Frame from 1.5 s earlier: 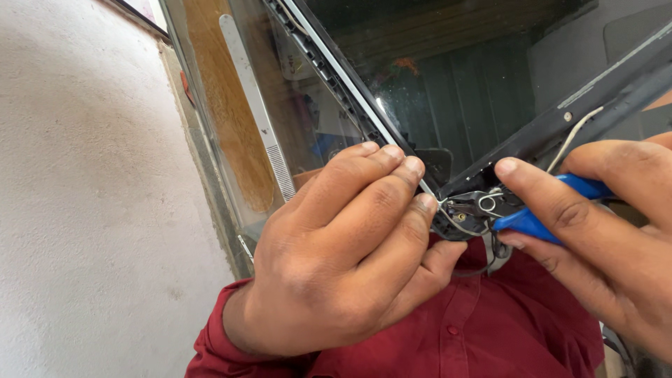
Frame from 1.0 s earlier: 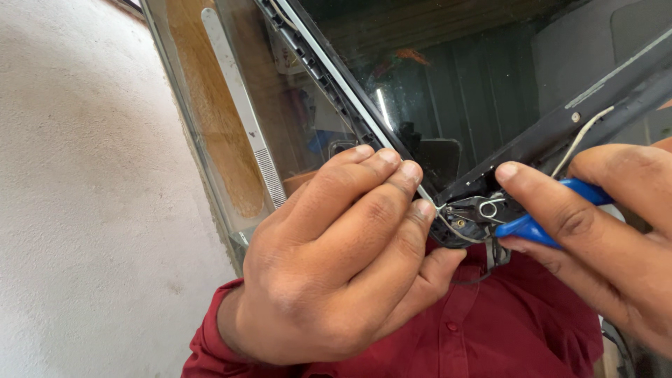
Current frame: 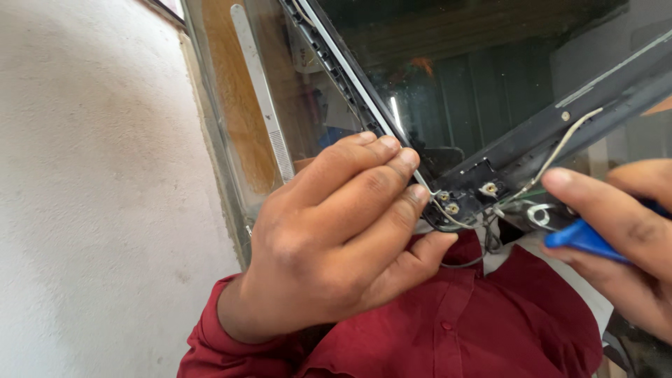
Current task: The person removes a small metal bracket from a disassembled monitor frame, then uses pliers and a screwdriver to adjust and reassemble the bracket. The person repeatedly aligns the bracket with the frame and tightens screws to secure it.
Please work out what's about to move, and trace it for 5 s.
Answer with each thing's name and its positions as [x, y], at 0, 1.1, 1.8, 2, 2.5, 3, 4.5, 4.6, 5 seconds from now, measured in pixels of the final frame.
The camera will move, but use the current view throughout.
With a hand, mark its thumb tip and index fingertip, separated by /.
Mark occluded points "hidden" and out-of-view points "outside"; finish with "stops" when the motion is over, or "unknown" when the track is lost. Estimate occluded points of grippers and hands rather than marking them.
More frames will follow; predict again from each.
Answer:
blue-handled cutting pliers: [567, 226] [610, 306] [643, 241] [653, 223] outside outside outside outside outside
left hand: [452, 231]/[421, 191] [568, 344]/[552, 324] [412, 232]/[406, 233] [390, 198]/[386, 195] [382, 169]/[382, 166] [390, 191]/[381, 204] [468, 215]/[442, 208] [468, 214]/[445, 203] [468, 210]/[455, 206]
right hand: [551, 254]/[559, 177] [658, 292]/[615, 284] [617, 239]/[642, 208] [613, 229]/[624, 213] [645, 199]/[651, 184] outside [649, 86]/[659, 79] [644, 82]/[662, 71] [648, 93]/outside

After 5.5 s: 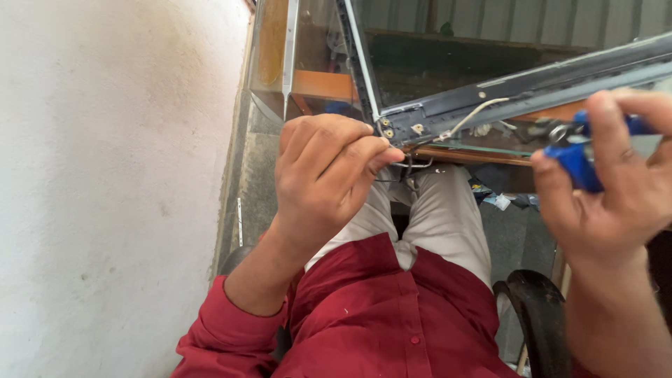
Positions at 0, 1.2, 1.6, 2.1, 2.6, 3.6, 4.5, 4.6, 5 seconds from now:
blue-handled cutting pliers: [578, 149] [479, 181] [472, 177] [575, 202] [490, 254] [481, 237] hidden hidden hidden
left hand: [405, 151]/[384, 144] [376, 145]/[385, 134] [377, 142]/[383, 135] [381, 138]/[385, 134] [377, 152]/[384, 133] [368, 218]/[362, 230] [391, 258]/[385, 260] [393, 262]/[393, 256] [399, 277]/[398, 270]
right hand: [532, 149]/[583, 98] [490, 201]/[463, 169] [486, 205]/[458, 147] [531, 231]/[545, 189] [473, 255]/[490, 231] [459, 243]/[472, 222] [469, 72]/[478, 65] [471, 59]/[479, 54] [452, 118]/[455, 107]

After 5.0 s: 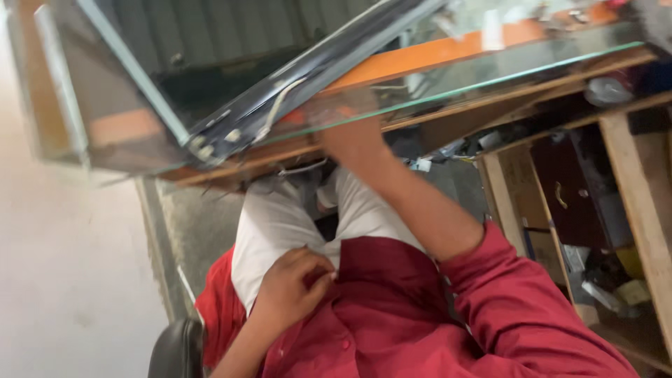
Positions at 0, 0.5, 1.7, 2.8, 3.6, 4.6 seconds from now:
small metal hinge bracket: [556, 18] [556, 18] [557, 28] [382, 234] [333, 240] [338, 237]
left hand: [332, 276]/[328, 271] [366, 241]/[378, 236] [360, 258]/[371, 254] [359, 244]/[363, 233] [321, 242]/[320, 241] [323, 237]/[326, 235]
right hand: [316, 111]/[314, 100] [432, 163]/[433, 156] [556, 73]/[577, 41] [407, 214]/[394, 210] [636, 38]/[661, 16] outside

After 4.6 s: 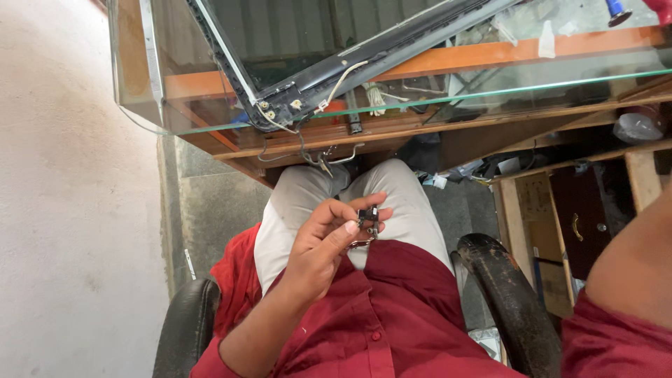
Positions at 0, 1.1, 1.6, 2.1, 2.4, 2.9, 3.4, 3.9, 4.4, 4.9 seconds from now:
small metal hinge bracket: [366, 224] [324, 214] [326, 232] [330, 232] [330, 236] [333, 244] [330, 237] [344, 241] [349, 238] [372, 247]
blue precision screwdriver: [614, 8] [464, 174] [360, 262] [380, 259] [380, 262] [371, 265] [352, 258] [378, 254] [353, 247] [403, 257]
left hand: [351, 222]/[354, 220] [306, 226]/[312, 223] [317, 254]/[313, 247] [326, 252]/[322, 245] [326, 253]/[324, 247] [319, 256]/[324, 251] [326, 246]/[324, 244] [337, 244]/[335, 241] [341, 240]/[340, 235] [359, 246]/[365, 248]
right hand: [650, 14]/[645, 29] [478, 191]/[490, 166] [401, 268]/[393, 238] [406, 259]/[389, 255] [389, 271]/[387, 253] [389, 283]/[391, 253] [392, 283]/[375, 259] [390, 267]/[381, 231] [396, 275]/[374, 250] [408, 274]/[409, 252]

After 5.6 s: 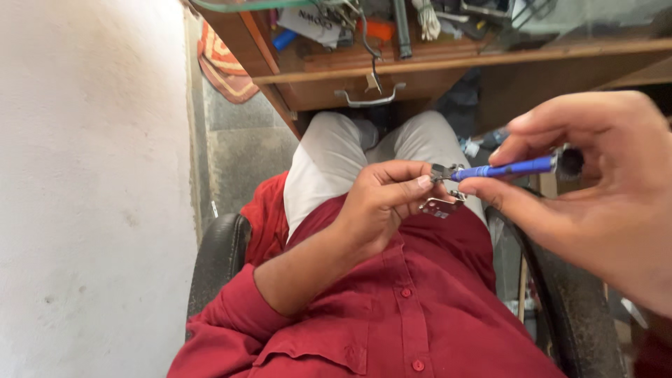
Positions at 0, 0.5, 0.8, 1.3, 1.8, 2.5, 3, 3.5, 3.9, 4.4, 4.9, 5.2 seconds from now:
small metal hinge bracket: [443, 189] [460, 174] [463, 172] [462, 174] [464, 179] [455, 170] [452, 172] [452, 180] [449, 185] [450, 193] stops
blue precision screwdriver: [506, 169] [513, 120] [522, 117] [527, 124] [526, 140] [481, 140] [491, 164] [483, 172] [482, 182] [482, 193] stops
left hand: [424, 177]/[440, 179] [430, 159]/[448, 161] [435, 158]/[454, 161] [433, 159]/[450, 159] [435, 163]/[454, 165] [427, 166]/[446, 159] [427, 175]/[439, 167] [435, 182]/[440, 180] [434, 188]/[438, 189] [437, 191]/[437, 197] [431, 185]/[437, 191] [433, 185]/[432, 191]
right hand: [479, 186]/[525, 125] [493, 140]/[585, 38] [486, 124]/[590, 57] [522, 135]/[608, 78] [510, 149]/[596, 104] [445, 199]/[479, 160] [456, 172]/[455, 136] [452, 187]/[453, 175] [452, 195]/[448, 181] [455, 199]/[454, 186] [450, 198]/[450, 184] [447, 199]/[448, 185]

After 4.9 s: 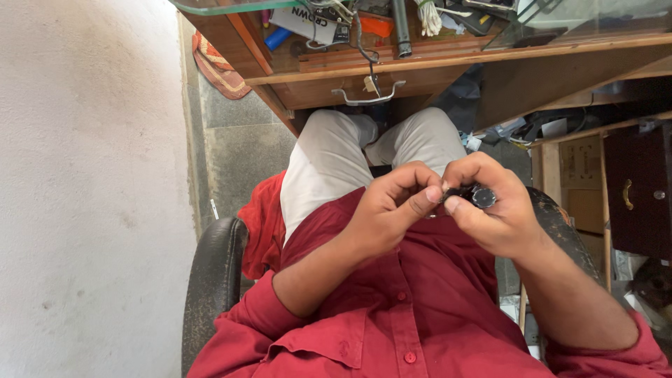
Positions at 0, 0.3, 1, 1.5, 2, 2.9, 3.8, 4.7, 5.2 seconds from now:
small metal hinge bracket: [450, 195] [449, 197] [449, 200] [492, 172] [552, 125] [535, 140] [512, 128] [570, 96] [625, 88]
blue precision screwdriver: [483, 197] [480, 199] [481, 193] [538, 154] [606, 117] [565, 160] [544, 177] [620, 161] outside
left hand: [433, 191]/[438, 197] [434, 192]/[434, 197] [430, 192]/[432, 200] [417, 173]/[417, 169] outside [525, 148]/[526, 129] [510, 131]/[500, 115] [550, 64]/[553, 58] outside
right hand: [452, 203]/[452, 189] [449, 204]/[450, 190] [454, 200]/[452, 187] [509, 155]/[508, 152] [571, 109]/[576, 104] [525, 154]/[541, 136] [506, 135]/[517, 114] [597, 100]/[606, 85] [650, 88]/[652, 74]

